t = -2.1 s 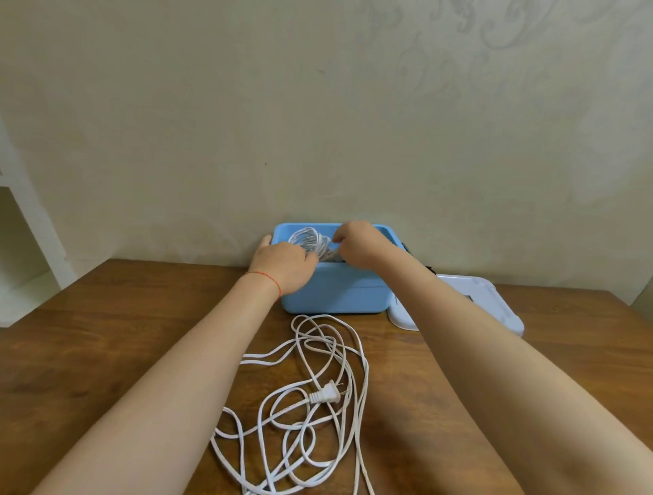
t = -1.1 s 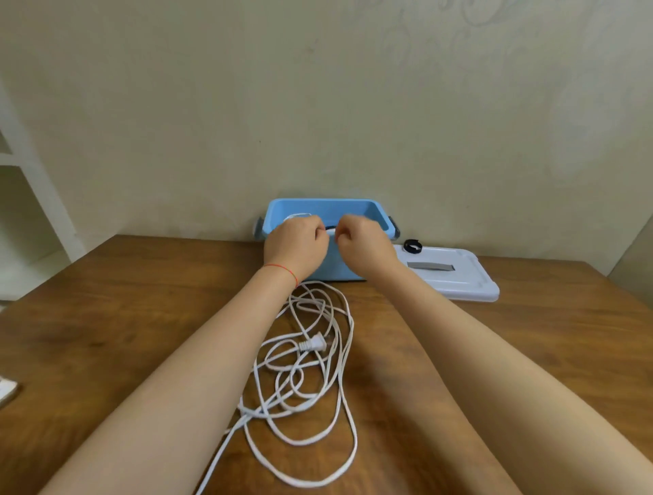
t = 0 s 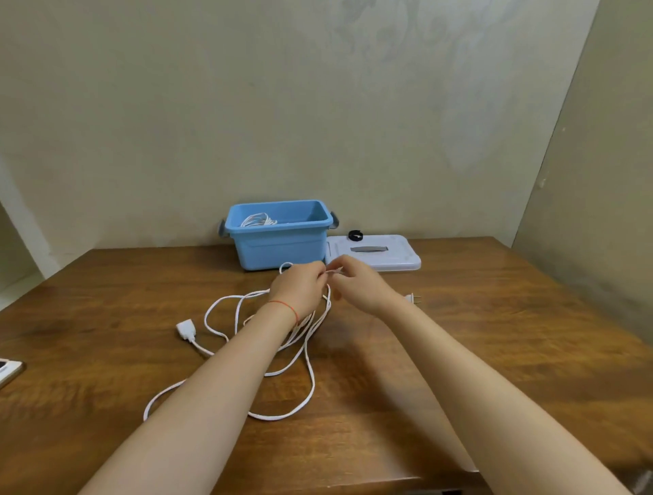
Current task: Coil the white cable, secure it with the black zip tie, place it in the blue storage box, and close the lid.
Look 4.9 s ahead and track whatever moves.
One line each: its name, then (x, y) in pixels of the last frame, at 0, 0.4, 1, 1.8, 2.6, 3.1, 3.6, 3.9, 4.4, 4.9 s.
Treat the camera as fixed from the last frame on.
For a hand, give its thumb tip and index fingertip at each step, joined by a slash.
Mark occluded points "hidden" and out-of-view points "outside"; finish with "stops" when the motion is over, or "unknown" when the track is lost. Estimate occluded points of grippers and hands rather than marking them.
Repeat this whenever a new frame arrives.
long white extension cable: (291, 337) (313, 319) (280, 325) (269, 322) (257, 325) (308, 323) (313, 321) (319, 322) (329, 311) (333, 316)
left hand: (324, 274)/(325, 280) (298, 299)/(288, 302) (210, 259)/(215, 260) (392, 258)/(396, 240) (345, 244)/(356, 248) (303, 239)/(316, 240) (305, 241)/(320, 241) (319, 256)/(342, 256) (291, 252)/(312, 251) (298, 240)/(309, 233)
right hand: (329, 276)/(327, 275) (437, 258)/(436, 253) (407, 259)/(404, 267) (397, 252)/(392, 263) (438, 260)/(435, 249) (439, 288)/(439, 287) (375, 284)/(371, 288) (353, 274)/(350, 260) (369, 277)/(365, 266) (304, 277)/(312, 289)

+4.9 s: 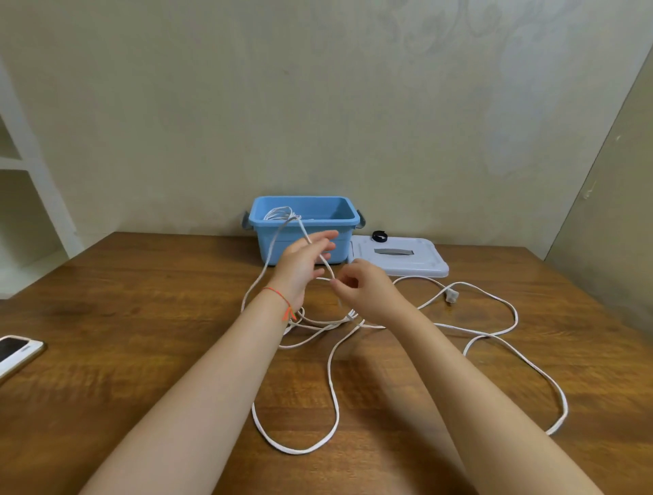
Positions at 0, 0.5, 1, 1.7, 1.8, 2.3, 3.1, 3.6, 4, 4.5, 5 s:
long white extension cable: (352, 318) (357, 311) (358, 303) (415, 323) (465, 328) (409, 305) (424, 325) (424, 329) (465, 330) stops
left hand: (326, 239)/(338, 232) (339, 245)/(357, 247) (300, 233)/(312, 231) (299, 247)/(316, 247) (330, 246)/(343, 247) (281, 220)/(303, 220) (293, 233)/(302, 232) (275, 240)/(275, 241) (335, 242)/(343, 247) (315, 254)/(326, 269) (289, 256)/(283, 227)
right hand: (330, 278)/(338, 292) (355, 257)/(360, 254) (397, 294)/(401, 276) (400, 284)/(400, 267) (353, 277)/(358, 253) (380, 320)/(419, 297) (420, 279)/(415, 279) (402, 256)/(395, 274) (363, 268)/(348, 264) (352, 267)/(345, 272) (379, 275)/(367, 276)

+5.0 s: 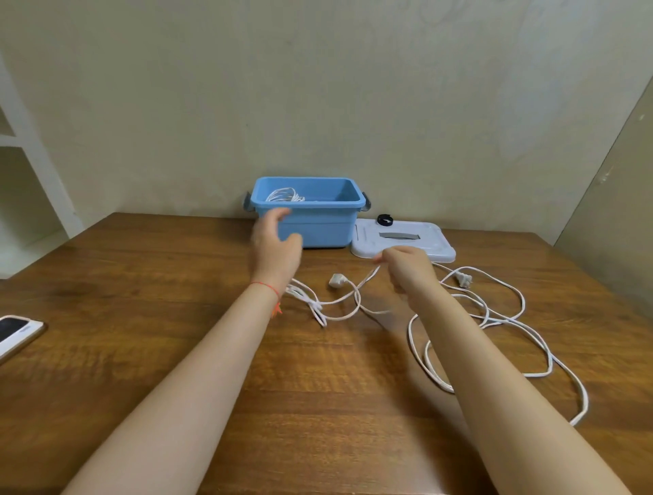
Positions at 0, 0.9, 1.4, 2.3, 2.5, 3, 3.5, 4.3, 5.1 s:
long white extension cable: (469, 318) (479, 320) (480, 318) (485, 319) (477, 321) (473, 320) (472, 324) (474, 319) (468, 319)
left hand: (292, 238)/(286, 208) (337, 252)/(336, 264) (321, 287)/(300, 235) (340, 259)/(336, 276) (348, 270)/(350, 277) (326, 281)/(337, 284) (317, 282)/(324, 290) (315, 258)/(312, 286) (328, 270)/(335, 270)
right hand: (385, 259)/(373, 260) (354, 250)/(346, 253) (450, 220)/(432, 229) (432, 249)/(426, 244) (382, 260)/(370, 246) (363, 277)/(363, 282) (383, 278)/(380, 264) (387, 281)/(392, 259) (344, 268)/(342, 287)

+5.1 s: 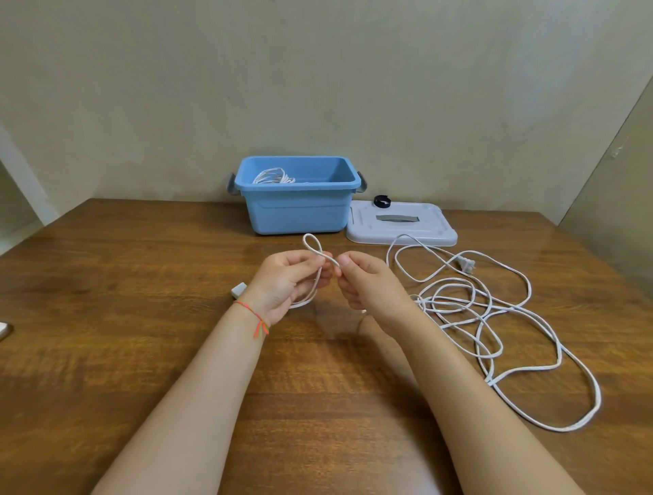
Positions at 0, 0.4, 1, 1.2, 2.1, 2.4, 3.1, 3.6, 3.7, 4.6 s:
left hand: (321, 259)/(329, 259) (289, 250)/(285, 248) (334, 260)/(332, 274) (311, 256)/(309, 272) (320, 269)/(324, 266) (327, 261)/(331, 262) (285, 235)/(302, 222) (331, 254)/(330, 276) (334, 260)/(327, 279) (346, 286)/(356, 294)
right hand: (338, 258)/(336, 278) (392, 251)/(392, 271) (359, 259)/(356, 267) (424, 256)/(423, 259) (354, 262)/(357, 282) (361, 244)/(358, 257) (382, 251)/(382, 270) (336, 290)/(323, 288) (331, 291)/(322, 294) (362, 254)/(363, 251)

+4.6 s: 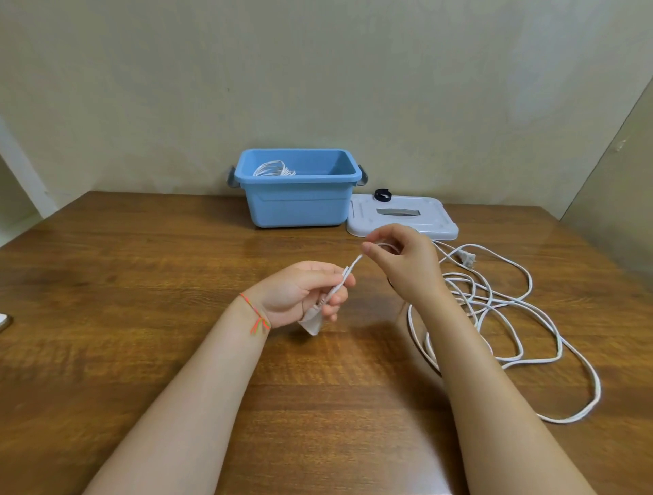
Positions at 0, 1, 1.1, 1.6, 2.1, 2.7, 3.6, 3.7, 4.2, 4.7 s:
left hand: (346, 279)/(356, 286) (330, 239)/(314, 265) (296, 224)/(280, 251) (279, 226)/(286, 241) (335, 252)/(333, 270) (333, 240)/(329, 267) (259, 244)/(267, 242) (265, 236)/(273, 235) (323, 244)/(328, 259) (330, 241)/(331, 260)
right hand: (362, 246)/(363, 243) (373, 230)/(372, 243) (372, 237)/(376, 244) (360, 283)/(358, 284) (330, 265)/(339, 268) (344, 242)/(351, 273) (385, 258)/(387, 260) (381, 254)/(384, 259) (334, 262)/(340, 285) (344, 244)/(353, 246)

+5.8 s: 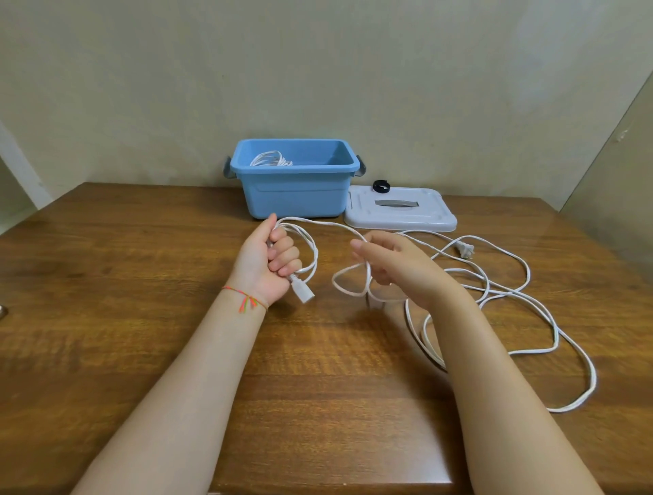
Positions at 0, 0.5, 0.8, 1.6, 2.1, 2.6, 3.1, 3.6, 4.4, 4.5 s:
long white extension cable: (482, 298) (480, 297) (478, 296) (478, 296) (446, 309) (470, 296) (477, 296) (432, 296) (468, 297) (471, 298)
left hand: (271, 218)/(272, 238) (270, 217)/(271, 236) (316, 226)/(320, 242) (299, 212)/(308, 230) (310, 220)/(325, 235) (326, 231)/(334, 240) (319, 238)/(325, 250) (321, 238)/(318, 252) (283, 230)/(274, 243) (264, 229)/(258, 243)
right hand: (351, 241)/(354, 256) (352, 243)/(361, 237) (359, 228)/(345, 250) (341, 255)/(340, 277) (381, 274)/(345, 258) (323, 268)/(338, 269) (377, 222)/(380, 232) (403, 240)/(399, 246) (348, 254)/(352, 258) (361, 253)/(364, 255)

